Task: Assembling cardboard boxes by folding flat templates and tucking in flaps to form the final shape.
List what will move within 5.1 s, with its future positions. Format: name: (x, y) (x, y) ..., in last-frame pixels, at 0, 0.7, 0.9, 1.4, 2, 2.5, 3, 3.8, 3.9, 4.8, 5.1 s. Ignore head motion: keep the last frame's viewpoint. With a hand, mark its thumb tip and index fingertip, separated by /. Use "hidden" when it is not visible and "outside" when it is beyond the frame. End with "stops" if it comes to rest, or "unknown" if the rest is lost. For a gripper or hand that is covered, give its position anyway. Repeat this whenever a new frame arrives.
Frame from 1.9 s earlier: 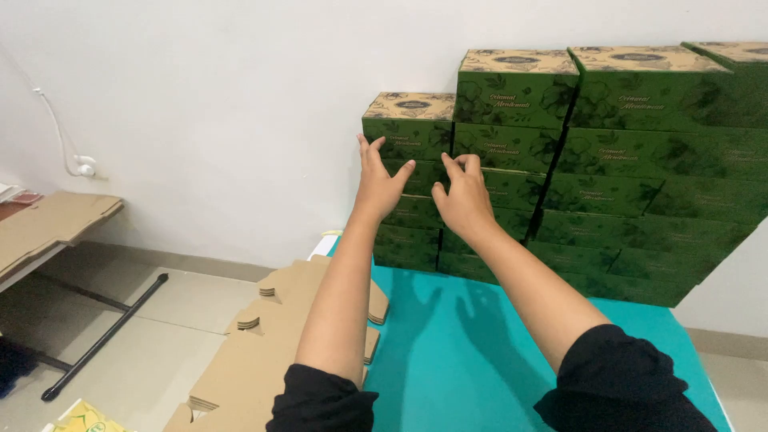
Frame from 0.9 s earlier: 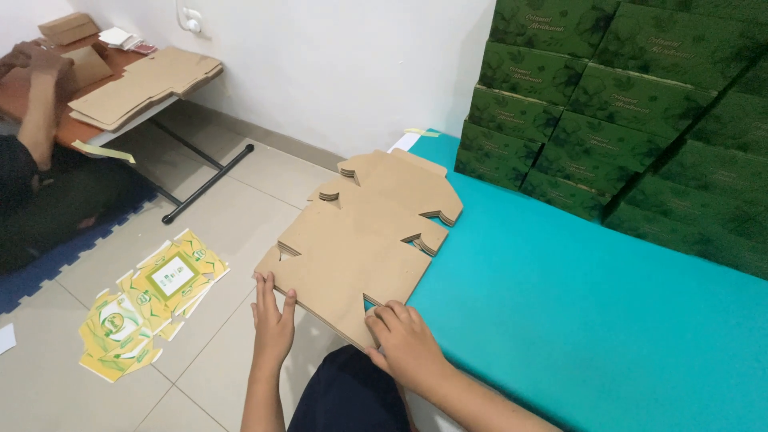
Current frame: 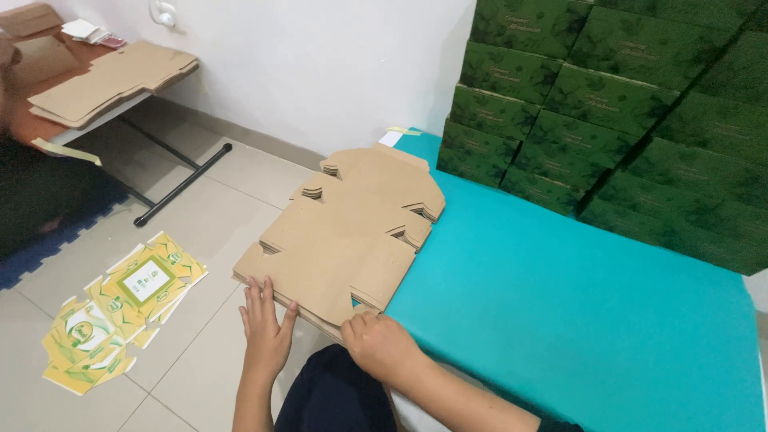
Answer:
green and brown cardboard box template: (346, 235) (404, 231) (476, 262) (594, 332) (585, 321) (590, 328) (580, 334) (580, 332) (580, 330) (564, 329) (555, 328)
left hand: (293, 303)/(266, 277) (313, 298)/(306, 287) (402, 334)/(403, 336) (515, 383)/(514, 383) (535, 426)/(567, 371) (540, 411)/(559, 346) (541, 419)/(540, 333) (534, 406)/(544, 337) (539, 414)/(548, 342) (512, 383)/(532, 352) outside
right hand: (355, 334)/(355, 336) (467, 302)/(453, 283) (579, 368)/(562, 343) outside (537, 417)/(567, 374) (538, 411)/(574, 361) (546, 402)/(571, 358) (541, 407)/(566, 359) (541, 406)/(567, 359) (540, 419)/(552, 364) (576, 419)/(547, 382)

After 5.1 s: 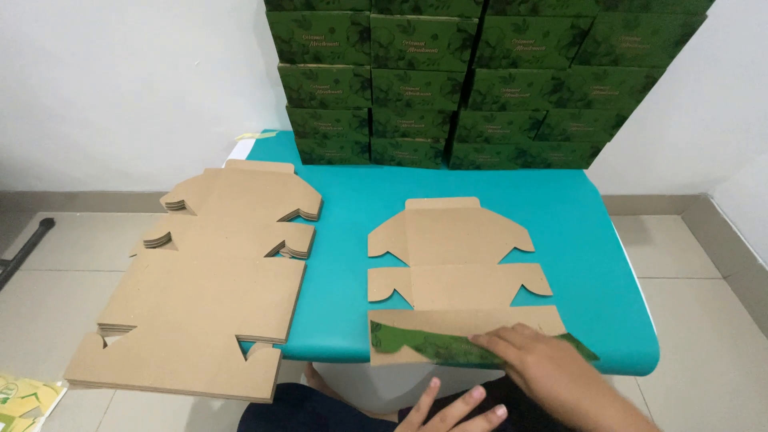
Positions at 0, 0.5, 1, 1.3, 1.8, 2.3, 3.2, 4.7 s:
green and brown cardboard box template: (458, 286) (457, 276) (452, 270) (453, 272) (451, 273) (455, 278) (481, 274) (456, 263)
left hand: outside/(509, 418) (488, 377)/(469, 307) (483, 387)/(467, 306) (482, 387)/(469, 307) (480, 385)/(467, 307) (392, 285)/(350, 257) (391, 287)/(377, 260) (455, 385)/(440, 313)
right hand: (507, 362)/(472, 339) (461, 271)/(467, 266) (483, 296)/(486, 262) (481, 297)/(485, 263) (479, 298)/(483, 264) (490, 340)/(512, 286) (505, 322)/(526, 287) (536, 248)/(565, 227)

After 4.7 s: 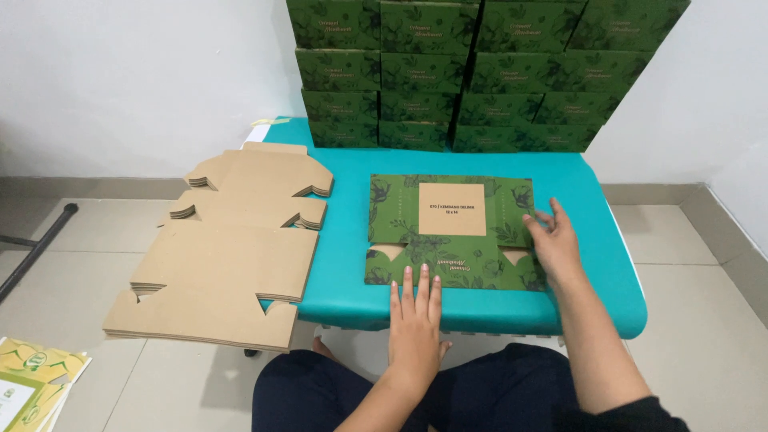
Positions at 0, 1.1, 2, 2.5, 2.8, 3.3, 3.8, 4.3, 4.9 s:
green and brown cardboard box template: (454, 232) (494, 227) (482, 225) stops
left hand: (453, 344)/(439, 276) (389, 258)/(397, 246) (376, 261)/(387, 247) (389, 264)/(395, 244) (391, 267)/(400, 248) (391, 268)/(411, 251) (405, 277)/(409, 255) stops
right hand: (527, 216)/(555, 199) (431, 287)/(442, 263) (393, 278)/(394, 251) (402, 302)/(404, 283) (432, 286)/(425, 255) (455, 246)/(461, 237) (434, 282)/(460, 245) (474, 297)/(488, 266) (479, 302)/(484, 290)

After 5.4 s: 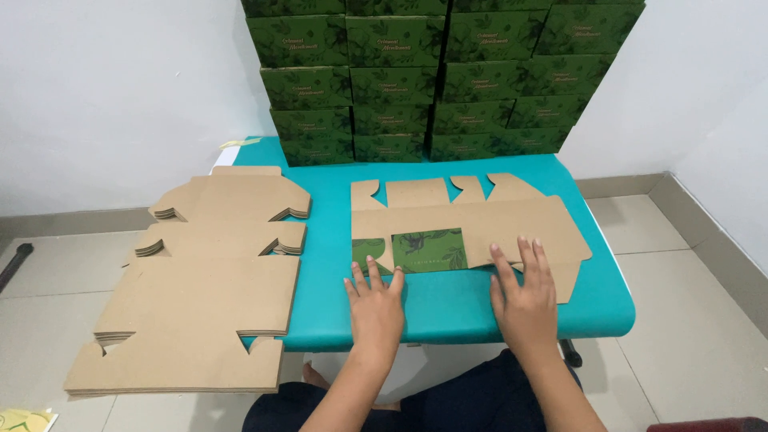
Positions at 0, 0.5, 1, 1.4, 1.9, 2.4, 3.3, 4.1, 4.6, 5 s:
green and brown cardboard box template: (467, 234) (470, 231) (456, 249) (453, 257) (443, 229) (442, 233) (438, 229) (428, 223) (426, 221) (449, 244)
left hand: (388, 292)/(396, 271) (393, 291)/(395, 268) (477, 346)/(464, 337) (492, 298)/(478, 277) (467, 235)/(473, 224) (469, 247)/(480, 233) (469, 249)/(480, 234) (470, 247)/(476, 236) (472, 248)/(476, 239) (463, 243)/(465, 228)
right hand: (494, 275)/(494, 247) (472, 246)/(490, 223) (466, 288)/(466, 262) (464, 303)/(464, 267) (446, 270)/(459, 244) (557, 277)/(548, 254) (511, 260)/(510, 242) (521, 246)/(525, 227) (506, 217)/(508, 197) (560, 280)/(552, 258)

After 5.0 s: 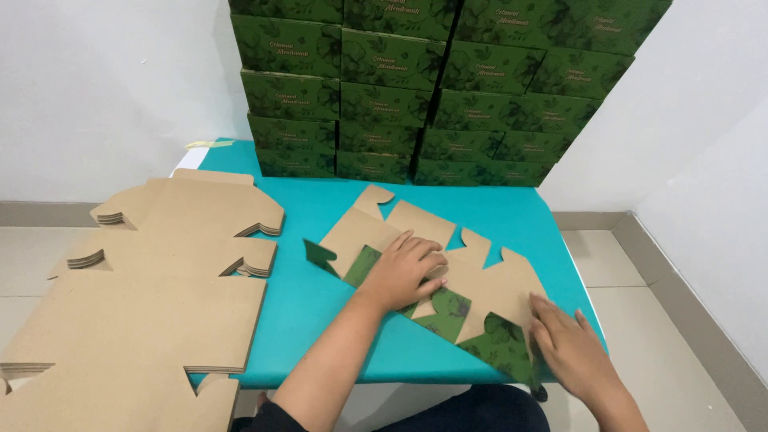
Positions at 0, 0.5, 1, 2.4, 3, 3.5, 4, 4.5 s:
green and brown cardboard box template: (428, 276) (461, 300) (518, 278) (474, 243) (468, 246) stops
left hand: (444, 278)/(446, 262) (449, 281)/(446, 247) (455, 282)/(454, 243) (393, 225)/(386, 233) (399, 248)/(402, 225) (389, 244)/(404, 230) (395, 241)/(401, 232) (391, 239)/(389, 225)
right hand: (538, 323)/(530, 298) (577, 395)/(564, 366) (534, 389)/(537, 362) (408, 273)/(412, 255) (397, 328)/(405, 285) (458, 327)/(450, 312) (422, 296)/(429, 261) (415, 300)/(413, 275)

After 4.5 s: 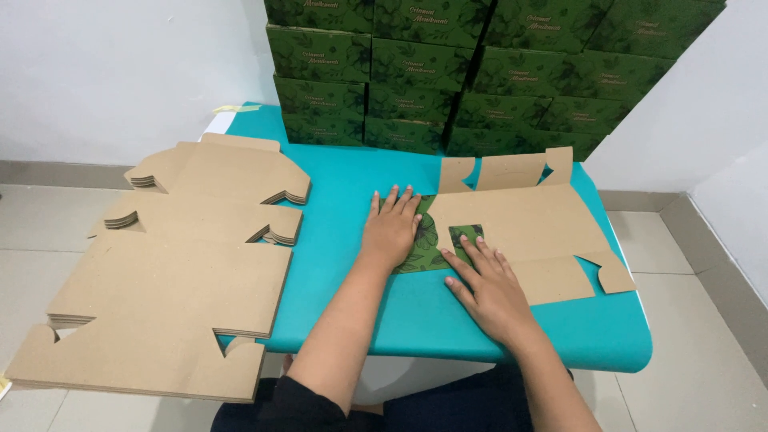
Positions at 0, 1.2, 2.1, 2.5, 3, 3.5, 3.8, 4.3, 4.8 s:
green and brown cardboard box template: (504, 224) (501, 220) (500, 224) (496, 224) (497, 223) (492, 218) (496, 214) (485, 216) (460, 219)
left hand: (420, 213)/(419, 199) (420, 218)/(427, 198) (446, 220)/(451, 220) (458, 237)/(449, 213) (461, 236)/(452, 216) (462, 236)/(453, 215) (465, 233)/(469, 202) (503, 301)/(517, 268) (485, 264)/(470, 245)
right hand: (444, 278)/(442, 251) (509, 312)/(525, 256) (473, 272)/(474, 243) (525, 308)/(511, 289) (525, 250)/(557, 211) (511, 245)/(516, 223) (491, 257)/(508, 234) (582, 244)/(616, 234) (612, 277)/(605, 244)

